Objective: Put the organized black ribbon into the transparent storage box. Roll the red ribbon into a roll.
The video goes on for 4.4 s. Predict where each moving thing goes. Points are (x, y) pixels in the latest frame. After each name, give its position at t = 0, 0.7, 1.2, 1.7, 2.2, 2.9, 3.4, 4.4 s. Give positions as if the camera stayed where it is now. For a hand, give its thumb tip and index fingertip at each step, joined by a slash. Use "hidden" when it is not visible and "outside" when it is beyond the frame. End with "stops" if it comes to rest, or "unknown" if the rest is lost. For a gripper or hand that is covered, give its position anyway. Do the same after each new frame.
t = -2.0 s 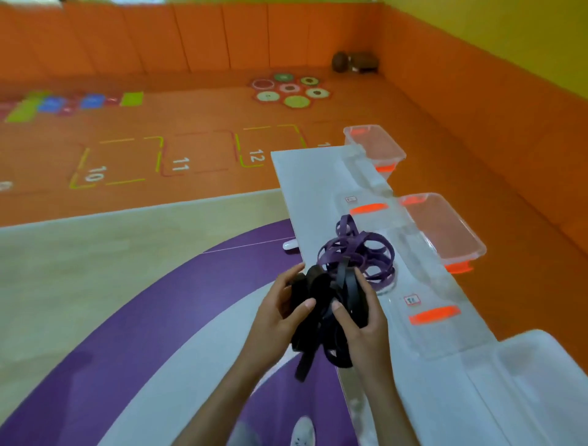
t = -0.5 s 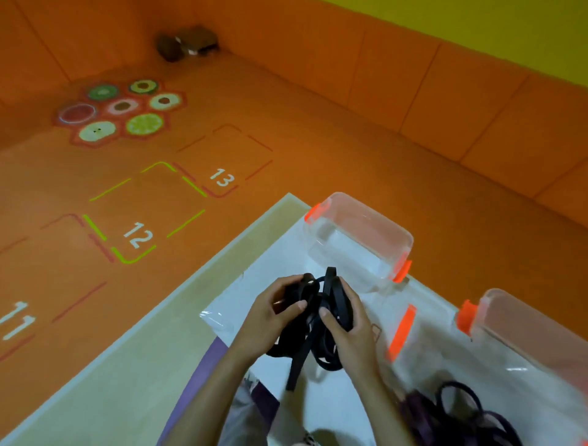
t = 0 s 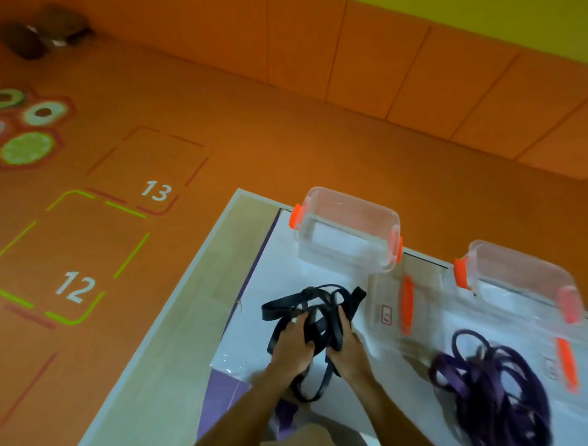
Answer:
left hand: (310, 335)/(309, 312) (295, 346)/(300, 313) (360, 380)/(365, 347) outside outside outside outside outside
right hand: (333, 351)/(341, 304) (339, 361)/(366, 330) (405, 410)/(417, 377) outside outside outside outside outside

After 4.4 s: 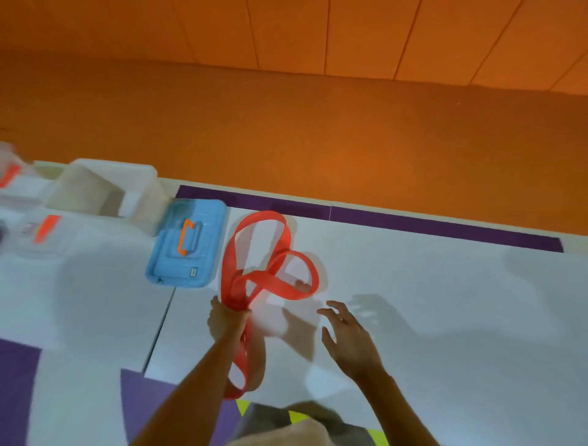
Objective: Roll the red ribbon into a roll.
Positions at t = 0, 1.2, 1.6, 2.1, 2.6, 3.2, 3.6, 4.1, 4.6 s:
red ribbon: (257, 285) (177, 328) (112, 342) (89, 319) (122, 302) (119, 298) (115, 295) (113, 294) (103, 286)
left hand: (252, 311)/(224, 301) (98, 391)/(88, 352) (1, 382)/outside (2, 306)/outside (46, 278)/(51, 254) (45, 291)/(51, 268) (48, 294)/(55, 270) (39, 316)/(45, 278) (28, 290)/(31, 276)
right hand: (325, 326)/(319, 309) (156, 370)/(146, 344) (30, 379)/(36, 338) (25, 312)/(35, 277) (75, 282)/(93, 264) (82, 294)/(106, 291) (83, 298)/(103, 286) (89, 299)/(100, 275) (19, 292)/(28, 280)

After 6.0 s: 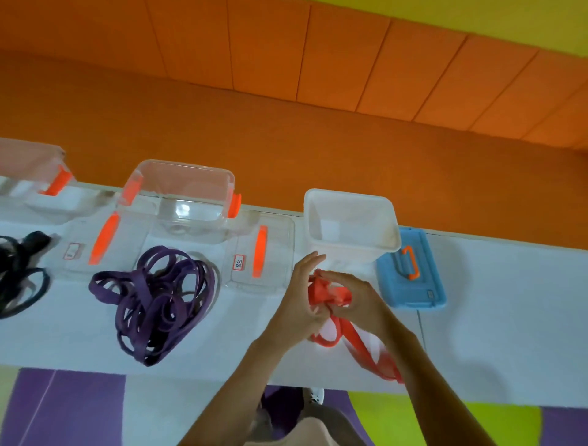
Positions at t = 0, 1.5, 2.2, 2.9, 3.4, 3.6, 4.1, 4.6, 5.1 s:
red ribbon: (335, 311) (372, 305) (368, 313) (379, 314) (388, 313) (394, 308) (405, 296) (392, 315) (385, 301)
left hand: (327, 305)/(324, 255) (374, 282)/(361, 253) (389, 264)/(376, 244) (389, 270)/(385, 254) (402, 263)/(390, 244) (403, 266)/(398, 235) (408, 249)/(408, 222) (396, 273)/(401, 247) (388, 271)/(378, 242)
right hand: (331, 302)/(333, 273) (381, 257)/(386, 248) (382, 255)/(367, 260) (398, 259)/(389, 248) (411, 260)/(397, 250) (423, 254)/(406, 243) (419, 254)/(401, 243) (405, 276)/(399, 253) (397, 268)/(383, 251)

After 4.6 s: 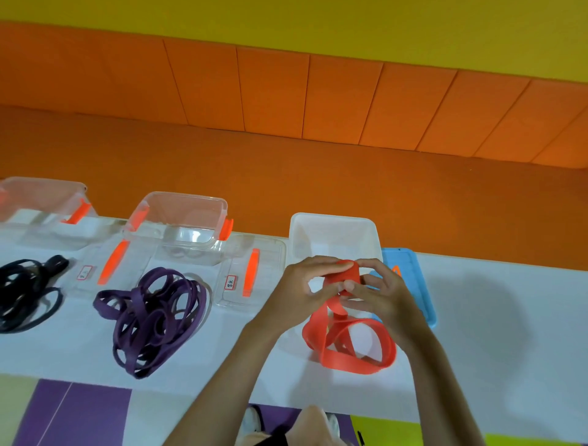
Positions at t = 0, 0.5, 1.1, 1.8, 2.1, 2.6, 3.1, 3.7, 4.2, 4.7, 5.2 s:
red ribbon: (340, 317) (334, 304) (336, 281) (332, 270) (335, 281) (341, 271) (329, 289) (332, 286) (344, 275) (352, 242) (337, 268)
left hand: (344, 279)/(349, 255) (336, 277)/(327, 250) (343, 253)/(338, 219) (338, 243)/(327, 219) (349, 256)/(342, 231) (344, 232)/(340, 219) (343, 260)/(341, 242) (345, 260)/(348, 239) (343, 263)/(337, 239) (356, 244)/(341, 217) (344, 255)/(340, 225)
right hand: (346, 278)/(349, 261) (341, 272)/(337, 260) (347, 265)/(342, 246) (362, 241)/(355, 228) (361, 249)/(358, 238) (370, 241)/(354, 236) (348, 265)/(344, 249) (350, 265)/(343, 249) (358, 258)/(358, 246) (368, 240)/(363, 227) (350, 261)/(350, 238)

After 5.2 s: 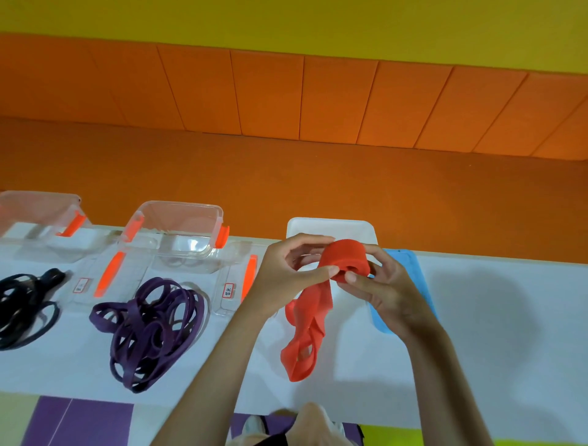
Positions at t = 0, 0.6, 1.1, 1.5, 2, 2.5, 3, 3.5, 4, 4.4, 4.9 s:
red ribbon: (331, 279) (324, 281) (336, 273) (357, 242) (369, 251) (398, 263) (416, 288) (418, 281) (373, 279) (312, 276) (300, 288)
left hand: (338, 265)/(333, 234) (341, 273)/(338, 249) (344, 258)/(335, 225) (355, 241)/(348, 206) (368, 252)/(356, 228) (403, 261)/(386, 229) (416, 287)/(412, 258) (419, 281)/(415, 255) (371, 279)/(358, 255) (301, 266)/(297, 250) (294, 290)/(290, 266)
right hand: (344, 271)/(345, 246) (340, 272)/(340, 252) (348, 251)/(343, 240) (379, 220)/(368, 211) (391, 226)/(374, 226) (432, 249)/(404, 240) (435, 297)/(418, 276) (437, 283)/(421, 271) (391, 280)/(389, 255) (320, 284)/(329, 273) (306, 299)/(320, 273)

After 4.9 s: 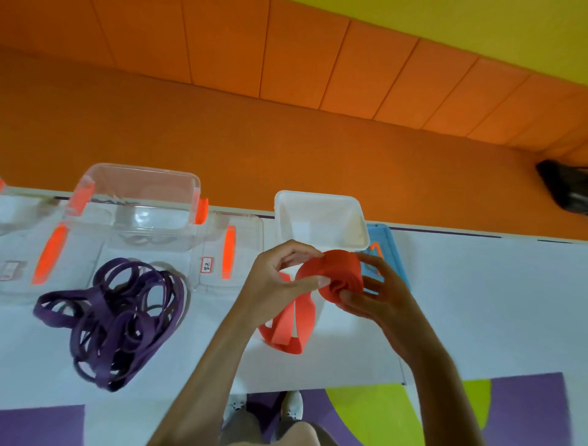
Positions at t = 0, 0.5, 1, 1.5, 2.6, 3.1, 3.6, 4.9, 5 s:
red ribbon: (333, 278) (359, 267) (407, 256) (427, 264) (391, 257) (405, 256) (400, 259) (385, 260) (388, 259)
left hand: (327, 280)/(322, 254) (352, 270)/(351, 236) (413, 259)/(406, 223) (430, 263)/(425, 242) (395, 266)/(381, 236) (404, 260)/(392, 235) (392, 264)/(395, 229) (379, 260)/(371, 231) (380, 263)/(371, 233)
right hand: (343, 290)/(348, 260) (368, 280)/(360, 264) (420, 262)/(404, 251) (435, 270)/(412, 257) (397, 275)/(393, 258) (413, 263)/(401, 241) (409, 275)/(390, 248) (397, 266)/(393, 246) (408, 267)/(397, 246)

